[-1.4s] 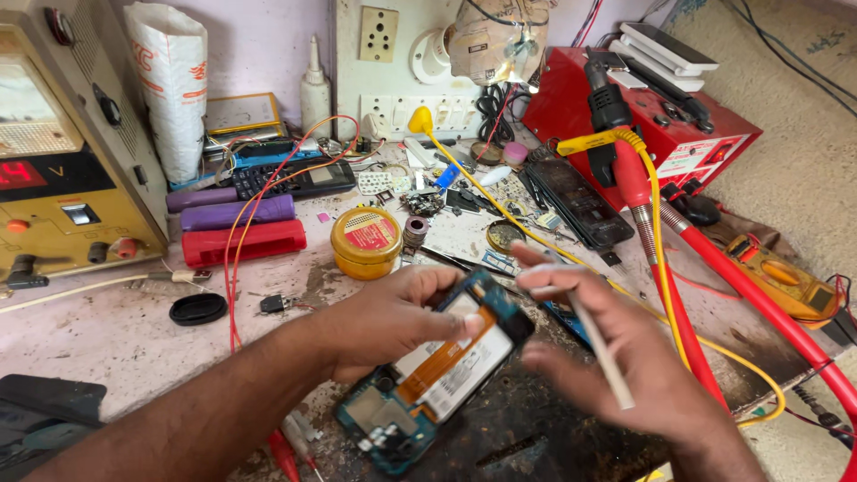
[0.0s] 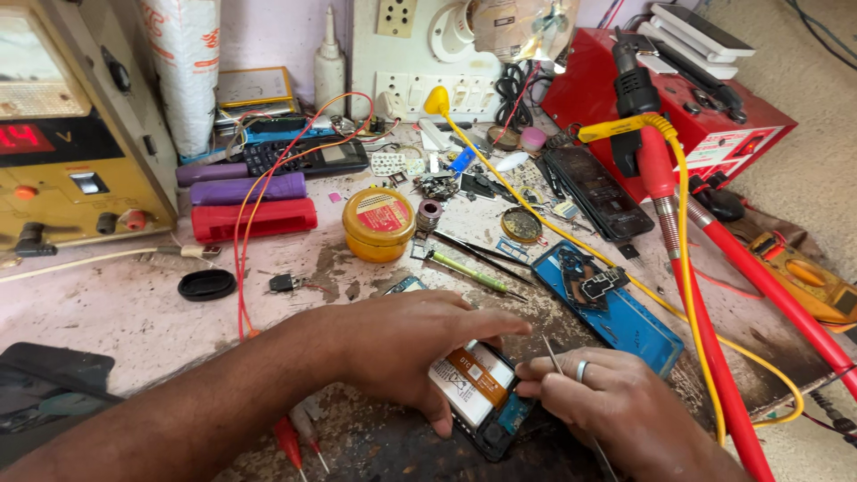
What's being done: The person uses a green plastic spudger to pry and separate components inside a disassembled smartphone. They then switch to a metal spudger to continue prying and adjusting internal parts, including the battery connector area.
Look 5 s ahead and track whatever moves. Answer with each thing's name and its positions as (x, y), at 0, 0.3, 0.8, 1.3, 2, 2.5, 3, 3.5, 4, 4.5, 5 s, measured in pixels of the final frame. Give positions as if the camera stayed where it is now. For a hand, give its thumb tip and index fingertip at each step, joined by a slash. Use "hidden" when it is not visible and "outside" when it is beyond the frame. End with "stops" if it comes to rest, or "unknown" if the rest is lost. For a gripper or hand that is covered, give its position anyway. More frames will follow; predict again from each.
metal spudger: (577, 408) (550, 402) (543, 398) (584, 405) (526, 334) (518, 346) (508, 359) (508, 359) (508, 359) hidden hidden
left hand: (437, 433)/(522, 325) (437, 434)/(523, 316) (438, 425)/(513, 305) (432, 424)/(512, 292) (382, 364)/(441, 260) (378, 366)/(441, 243) (380, 367)/(442, 239) (381, 370)/(444, 243) (380, 371)/(441, 240) stops
right hand: (554, 417)/(534, 385) (554, 435)/(555, 409) (547, 432)/(545, 411) (514, 381)/(559, 384) (535, 306)/(504, 267) (429, 337)/(437, 327) (426, 342)/(429, 327) (428, 345)/(426, 331) (432, 347)/(439, 333) (473, 369)/(461, 356) (456, 356)/(447, 334)

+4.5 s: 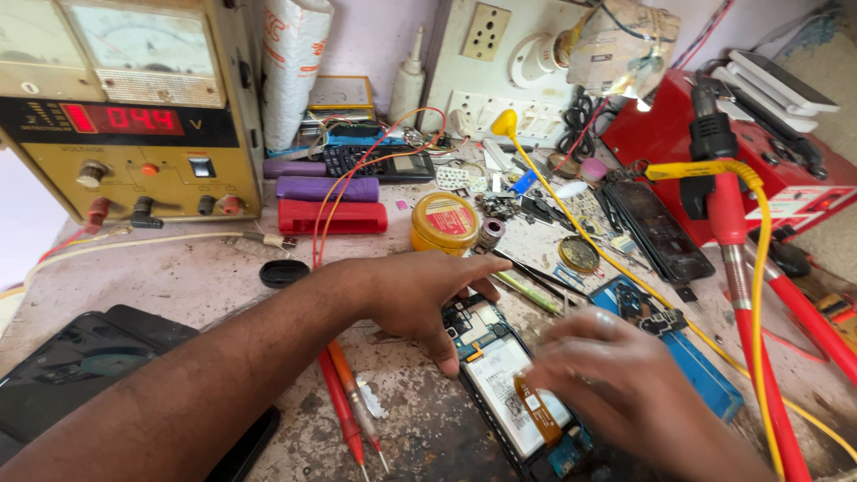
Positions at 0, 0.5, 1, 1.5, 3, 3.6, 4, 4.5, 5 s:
metal spudger: hidden hidden hidden hidden hidden (583, 362) (589, 394) (551, 398) (565, 382)
left hand: (445, 375)/(510, 259) (447, 374)/(511, 257) (444, 377)/(511, 258) (445, 376)/(516, 264) (506, 377)/(486, 330) (491, 339)/(507, 325) (493, 341)/(510, 327) (492, 339)/(511, 315) (496, 336)/(508, 303)
right hand: (543, 391)/(532, 376) (525, 375)/(517, 353) (499, 351)/(482, 341) (490, 367)/(498, 358) (589, 346)/(592, 320) (578, 357)/(565, 312) (545, 367)/(544, 344) (527, 379)/(540, 370) (536, 364)/(548, 354)

